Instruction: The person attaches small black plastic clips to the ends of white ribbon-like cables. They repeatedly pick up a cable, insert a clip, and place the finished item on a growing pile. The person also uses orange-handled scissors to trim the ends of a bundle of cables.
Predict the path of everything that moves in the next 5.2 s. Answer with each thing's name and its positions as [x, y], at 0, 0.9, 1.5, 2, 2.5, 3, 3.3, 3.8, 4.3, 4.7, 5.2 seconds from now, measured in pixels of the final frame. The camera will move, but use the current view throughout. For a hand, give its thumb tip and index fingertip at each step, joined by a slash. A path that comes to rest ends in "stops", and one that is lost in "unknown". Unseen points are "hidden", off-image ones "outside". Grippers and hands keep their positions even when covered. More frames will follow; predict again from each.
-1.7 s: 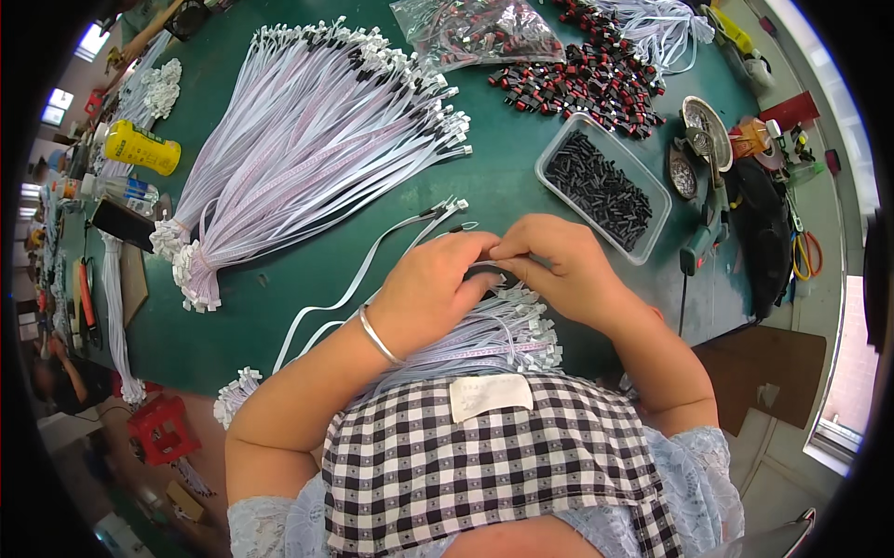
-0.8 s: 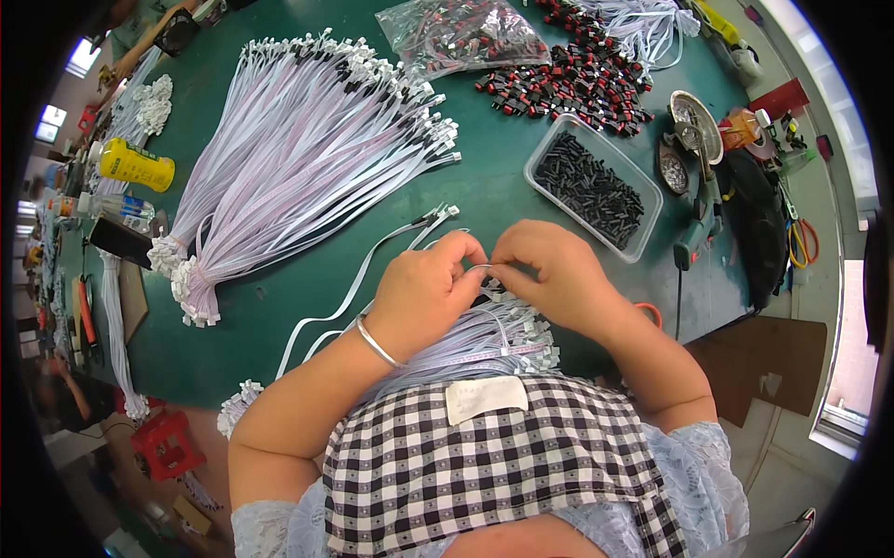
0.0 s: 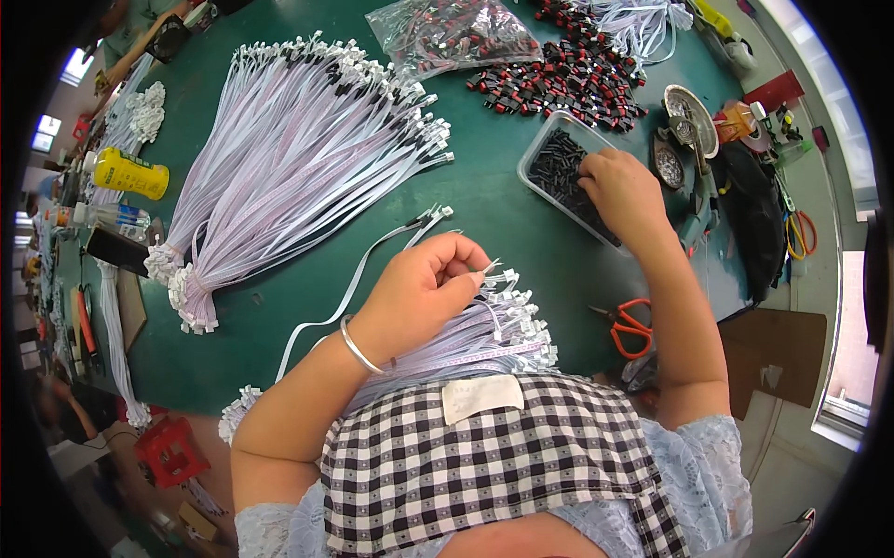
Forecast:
right hand: [584, 181]/[590, 175] [508, 267]/[511, 257] [498, 264]/[505, 259] [499, 267]/[504, 258] stops

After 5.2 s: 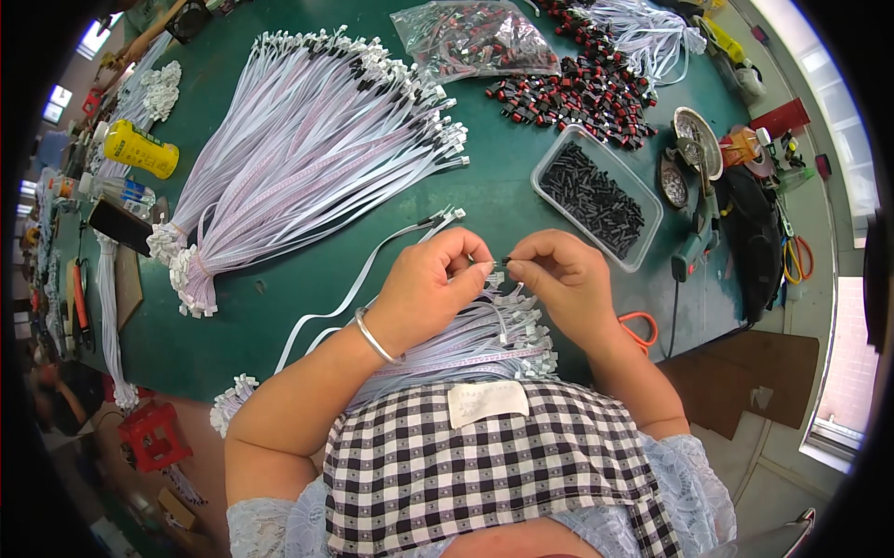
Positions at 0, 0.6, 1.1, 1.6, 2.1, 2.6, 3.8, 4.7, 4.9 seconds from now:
bundle of white ribbon cables: [447, 353] [447, 353] [447, 353] [447, 353] [447, 353] [372, 373] [366, 339] [387, 347] [404, 355]
white ribbon cable: [493, 265] [491, 265] [485, 275] [484, 282] [390, 299] [371, 318] [331, 276] hidden hidden
white ribbon cable: hidden hidden hidden hidden hidden hidden hidden [446, 255] [481, 243]
white ribbon cable: [356, 287] [356, 287] [356, 287] [356, 287] [356, 287] [356, 287] [317, 243] [317, 253] [317, 253]
left hand: [482, 274]/[480, 268] [484, 274]/[482, 265] [477, 289]/[485, 261] [473, 291]/[481, 249] [324, 328]/[312, 272] [257, 415]/[243, 379] [307, 253]/[312, 235] [387, 272]/[395, 264] [466, 256]/[466, 244]
right hand: [511, 269]/[515, 258] [504, 270]/[511, 261] [507, 271]/[511, 263] [499, 277]/[499, 268] [475, 236]/[476, 226] [473, 364]/[464, 318] [420, 202]/[411, 196] [500, 367]/[493, 344] [499, 359]/[491, 338]

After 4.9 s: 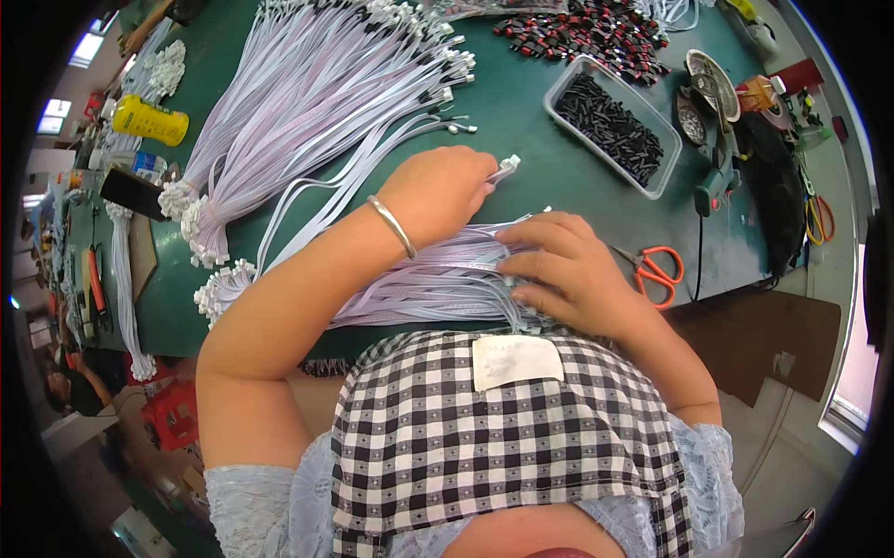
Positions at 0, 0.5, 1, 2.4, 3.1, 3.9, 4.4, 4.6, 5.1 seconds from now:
bundle of white ribbon cables: [419, 286] [446, 257] stops
white ribbon cable: [497, 173] [495, 181] [486, 182] [480, 178] [486, 181] [492, 190] [503, 194] [512, 174] [483, 136]
small black plastic clip: hidden hidden hidden [514, 189] [518, 194] [514, 207] [501, 216] hidden hidden
left hand: [482, 186]/[482, 175] [493, 191]/[487, 190] [490, 206]/[498, 196] [494, 197]/[499, 195] [497, 202]/[505, 198] [503, 216]/[504, 209] [490, 227]/[496, 188] [492, 203]/[501, 166] [466, 160]/[460, 149]
right hand: [521, 290]/[511, 266] [525, 207]/[520, 179] [602, 125]/[602, 112] [521, 190]/[513, 182] [526, 194]/[518, 185] [527, 208]/[521, 200] [520, 209]/[517, 172] [520, 194]/[520, 153] [627, 134]/[621, 119]

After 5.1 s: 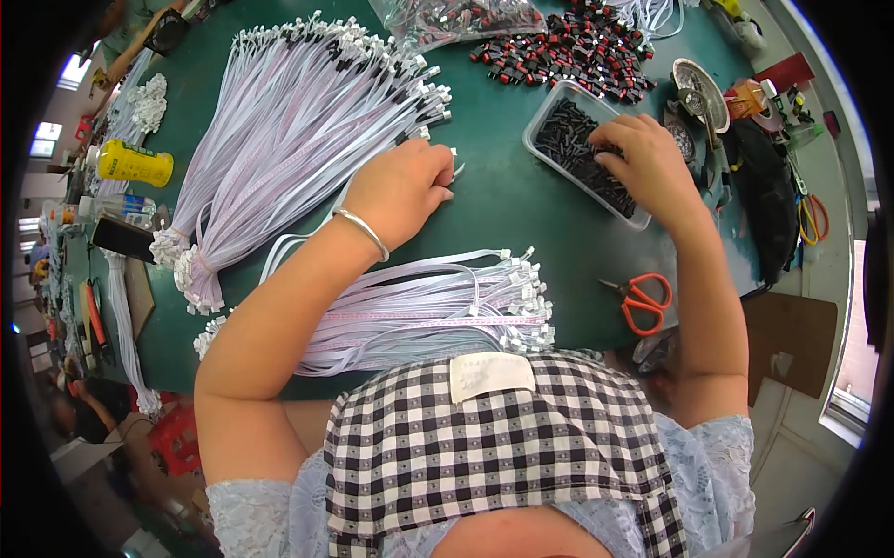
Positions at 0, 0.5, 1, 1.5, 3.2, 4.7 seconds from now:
white ribbon cable: [455, 172] [365, 270] stops
white ribbon cable: hidden [486, 285] [504, 252] [499, 246] [501, 248] [490, 259]
small black plastic clip: hidden hidden hidden hidden [511, 242] [493, 255]
left hand: [441, 193]/[434, 183] [468, 279]/[477, 268] [498, 260]/[501, 257] [494, 250]/[490, 247] [495, 247]/[501, 246] [486, 269]/[490, 212]
right hand: [603, 155]/[597, 139] [596, 150]/[597, 143] [585, 157]/[588, 148] [602, 149]/[590, 134] [518, 243]/[515, 231] [509, 264]/[501, 244]

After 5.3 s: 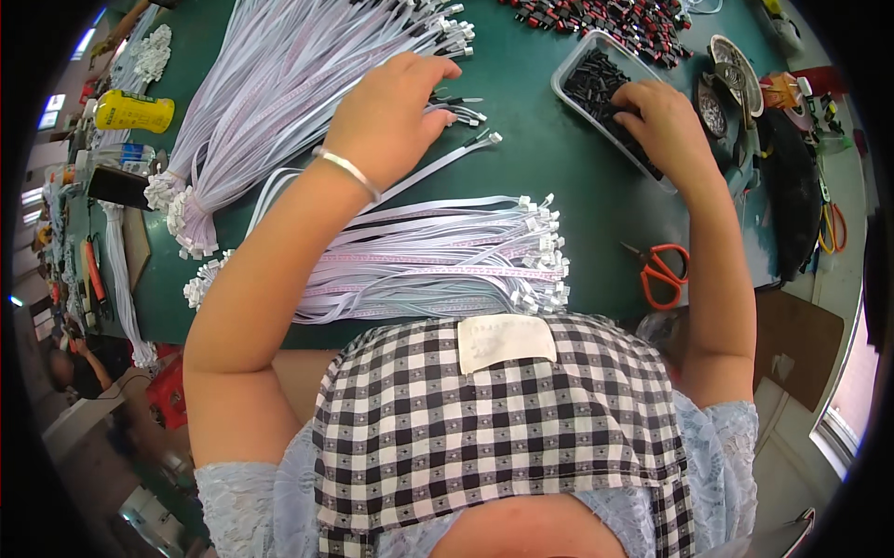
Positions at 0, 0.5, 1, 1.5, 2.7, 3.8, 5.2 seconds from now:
white ribbon cable: [450, 112] [346, 169] [346, 169] [346, 169] [346, 169] [346, 169] hidden
white ribbon cable: hidden [512, 212] [516, 214] [512, 217] [519, 205] [505, 216] [497, 131]
small black plastic clip: hidden hidden hidden hidden [535, 200] [531, 205] [500, 131]
left hand: [447, 111]/[452, 77] [498, 211]/[510, 202] [513, 234]/[520, 206] [508, 223]/[510, 217] [513, 206]/[513, 202] [505, 226]/[517, 198] [496, 149]/[517, 93]
right hand: [624, 115]/[623, 103] [633, 106]/[624, 93] [600, 206]/[585, 192] [597, 206]/[597, 194] [543, 208]/[543, 195] [547, 209]/[540, 196] [511, 148]/[515, 135]

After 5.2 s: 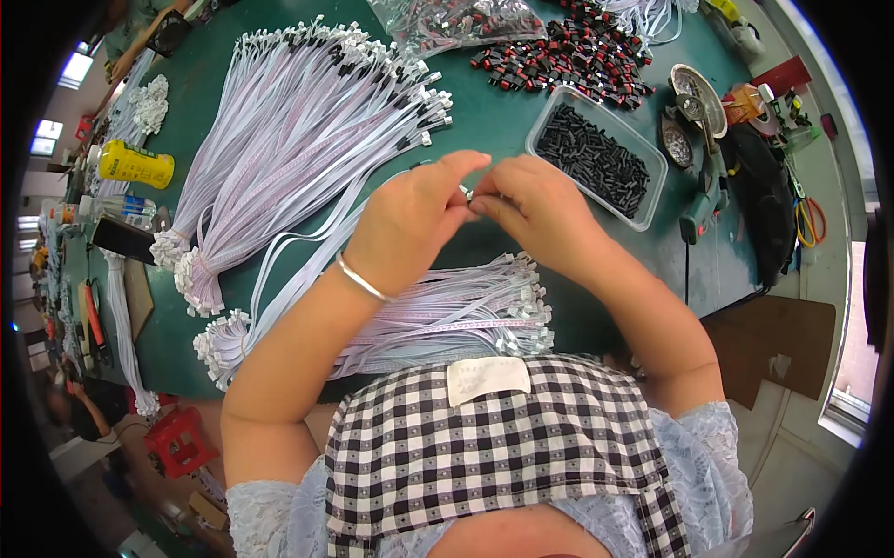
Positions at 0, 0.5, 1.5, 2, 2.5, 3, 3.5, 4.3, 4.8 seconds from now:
white ribbon cable: [467, 197] [360, 262] stops
small black plastic clip: hidden hidden [573, 192] [521, 234] [515, 244] [517, 234] [501, 228] [497, 239] hidden
left hand: [467, 212]/[481, 162] [481, 259]/[483, 242] [492, 252]/[490, 244] [494, 244]/[494, 241] [496, 245]/[496, 241] [490, 239]/[489, 239] [492, 248]/[493, 246] [488, 241]/[488, 238] [483, 249]/[481, 228]
right hand: [481, 210]/[484, 197] [594, 175]/[593, 168] [586, 198]/[578, 183] [528, 243]/[524, 224] [518, 255]/[516, 238] [523, 242]/[524, 229] [511, 231]/[508, 222] [503, 246]/[502, 236] [498, 249]/[497, 214]

